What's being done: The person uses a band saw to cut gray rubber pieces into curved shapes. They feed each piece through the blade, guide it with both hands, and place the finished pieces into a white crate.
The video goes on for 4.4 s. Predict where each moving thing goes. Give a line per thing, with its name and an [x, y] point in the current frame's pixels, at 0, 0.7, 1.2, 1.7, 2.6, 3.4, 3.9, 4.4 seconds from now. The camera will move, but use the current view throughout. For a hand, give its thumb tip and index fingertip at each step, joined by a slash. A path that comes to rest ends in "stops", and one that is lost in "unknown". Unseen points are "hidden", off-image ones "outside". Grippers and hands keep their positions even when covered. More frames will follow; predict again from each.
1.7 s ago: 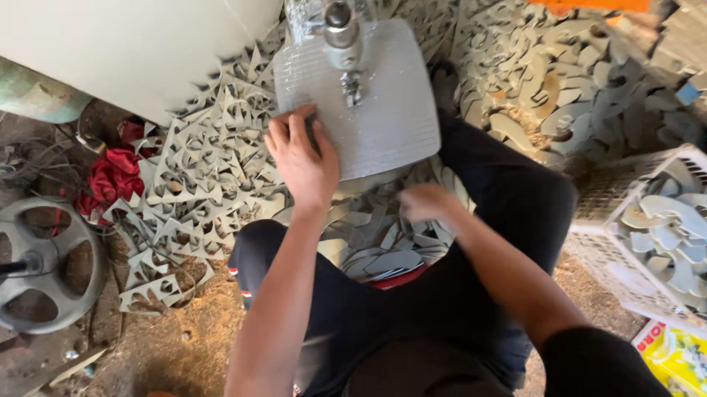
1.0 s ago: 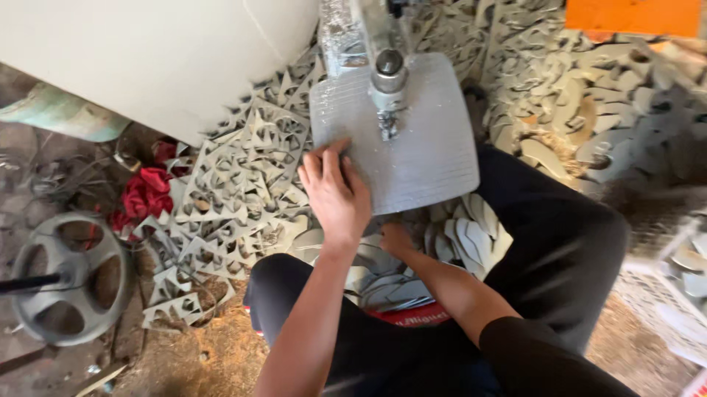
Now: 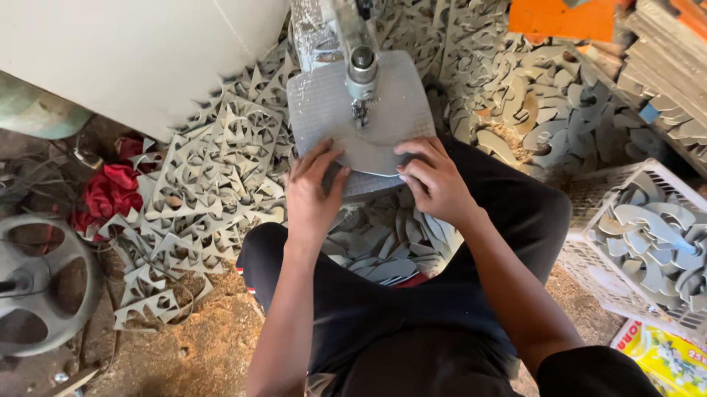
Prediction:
curved gray rubber piece: [367, 156] [366, 152] [368, 148] [369, 146] [371, 145] [370, 142] stops
left hand: [345, 170]/[339, 149] [372, 176]/[348, 157] [372, 168]/[349, 148] [374, 165]/[350, 144] [371, 162]/[351, 145] [376, 153]/[351, 143] [375, 150]/[354, 140] [374, 145]/[353, 135]
right hand: [401, 175]/[410, 176] [390, 179]/[390, 155] [389, 172]/[389, 151] [390, 164]/[391, 147] [392, 164]/[392, 146] [391, 158]/[391, 144] stops

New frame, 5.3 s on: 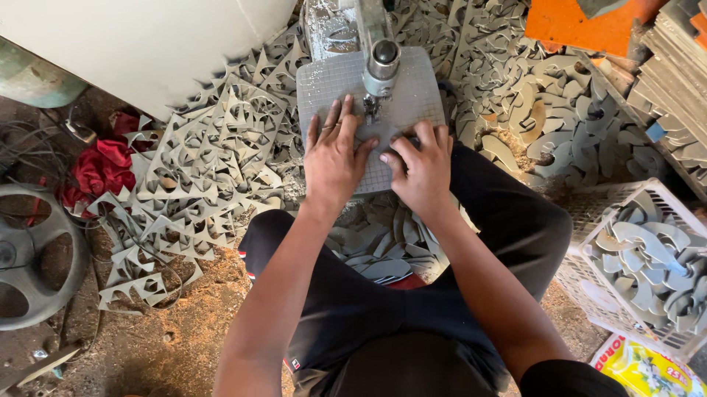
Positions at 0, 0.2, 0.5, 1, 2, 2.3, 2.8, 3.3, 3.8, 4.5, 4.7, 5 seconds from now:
curved gray rubber piece: [379, 131] [379, 131] [379, 129] [377, 125] [376, 129] [377, 128] [372, 130] [372, 131] [374, 129] [370, 123] [369, 122] [363, 118]
left hand: [373, 140]/[358, 119] [373, 139]/[357, 119] [373, 136]/[357, 116] [370, 131]/[357, 109] [364, 127]/[358, 96] [365, 126]/[361, 96] [373, 147]/[350, 93] [367, 143]/[356, 89] [365, 140]/[359, 87] [359, 134]/[352, 76] [359, 129]/[353, 74] [357, 121]/[354, 70]
right hand: [384, 157]/[393, 147] [382, 155]/[393, 146] [382, 153]/[392, 144] [379, 148]/[388, 138] [385, 158]/[405, 144] [383, 156]/[403, 145] [377, 157]/[400, 147] [381, 178]/[398, 113] [378, 175]/[395, 104] [361, 169]/[399, 103] [355, 164]/[401, 103] [344, 157]/[401, 109]

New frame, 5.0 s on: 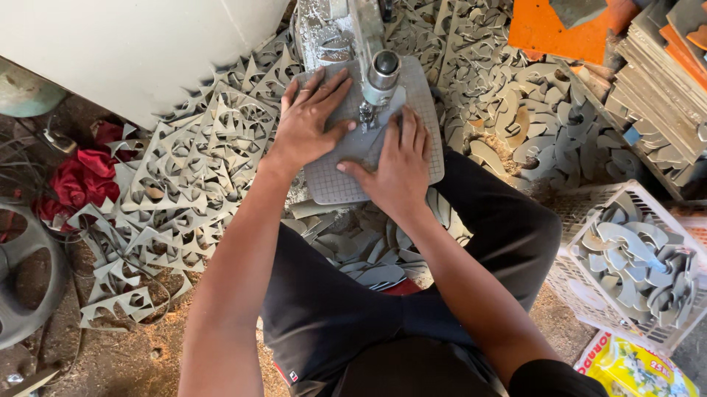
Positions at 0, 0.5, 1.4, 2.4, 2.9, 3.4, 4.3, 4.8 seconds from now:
curved gray rubber piece: [358, 126] [345, 109] [342, 111] [340, 99] [331, 79] [367, 190] hidden hidden
small gray rubber offcut: hidden [391, 105] [398, 111] [402, 111] [440, 69] hidden hidden hidden
left hand: [352, 128]/[348, 78] [353, 141]/[336, 104] [347, 144]/[339, 117] [344, 125]/[329, 100] [328, 104]/[306, 97] [348, 234]/[342, 240] [333, 130]/[330, 121] [331, 130]/[327, 121]
right hand: [340, 165]/[395, 117] [371, 171]/[393, 124] [383, 167]/[396, 129] [385, 167]/[393, 134] [430, 105]/[456, 62] [378, 234]/[374, 211] [325, 245]/[330, 228] [335, 234]/[329, 225]

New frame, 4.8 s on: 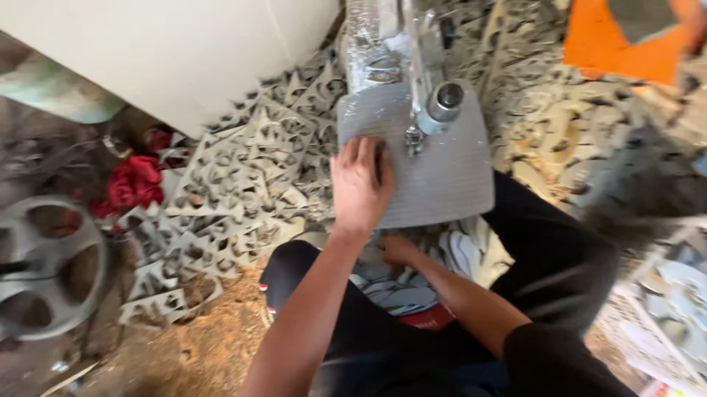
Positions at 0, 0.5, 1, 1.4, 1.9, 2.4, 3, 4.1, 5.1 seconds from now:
curved gray rubber piece: hidden [443, 213] [438, 212] [433, 227] [443, 204] [422, 197] [427, 193] [427, 172] [424, 168]
left hand: [384, 157]/[381, 147] [385, 168]/[383, 159] [410, 239]/[404, 214] [410, 234]/[407, 206] [435, 253]/[425, 221] [379, 203]/[376, 183] [394, 204]/[383, 197] [399, 189]/[396, 170] [396, 183]/[394, 164]
right hand: [374, 257]/[367, 246] [460, 229]/[455, 221] [464, 236]/[472, 207] [472, 235]/[473, 221] [461, 243]/[442, 234] [454, 211]/[466, 190] [446, 208]/[469, 168] [448, 182]/[457, 152] [443, 178]/[455, 150]

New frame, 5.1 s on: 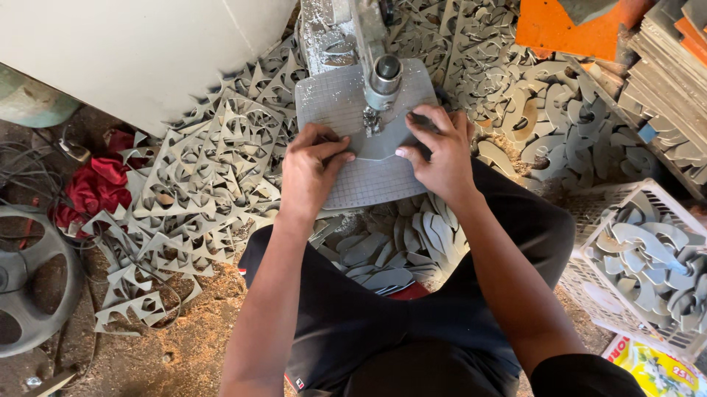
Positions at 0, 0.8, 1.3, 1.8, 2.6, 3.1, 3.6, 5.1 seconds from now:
left hand: [352, 157]/[349, 139] [348, 150]/[346, 128] [345, 144]/[340, 119] [343, 136]/[340, 108] [369, 152]/[343, 98] [365, 150]/[350, 91] [361, 140]/[355, 90] [359, 119]/[357, 89]
right hand: [398, 152]/[407, 124] [395, 151]/[410, 126] [393, 154]/[412, 144] [386, 156]/[410, 147] [399, 167]/[404, 145] [388, 168]/[409, 144] [375, 168]/[401, 150] [375, 170]/[395, 148]

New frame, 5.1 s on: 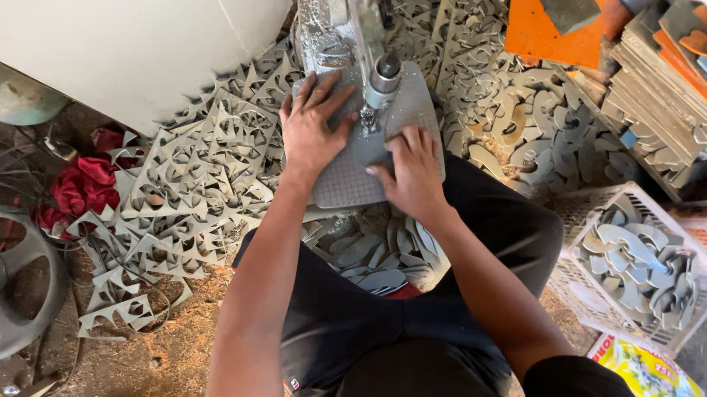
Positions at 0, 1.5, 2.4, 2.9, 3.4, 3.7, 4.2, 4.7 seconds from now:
curved gray rubber piece: [367, 130] [370, 128] [370, 126] [370, 123] [370, 118] [370, 117] [370, 116] [369, 110]
left hand: [354, 119]/[352, 89] [367, 159]/[349, 136] [360, 151]/[347, 123] [358, 146]/[348, 115] [354, 139]/[352, 113] [354, 135]/[352, 109] [352, 130]/[352, 105] [349, 120]/[351, 97]
right hand: [369, 170]/[389, 147] [398, 147]/[387, 118] [400, 147]/[390, 116] [397, 145]/[390, 115] [396, 143]/[391, 114] [395, 143]/[392, 113] [394, 143]/[392, 111] [393, 136]/[391, 104]

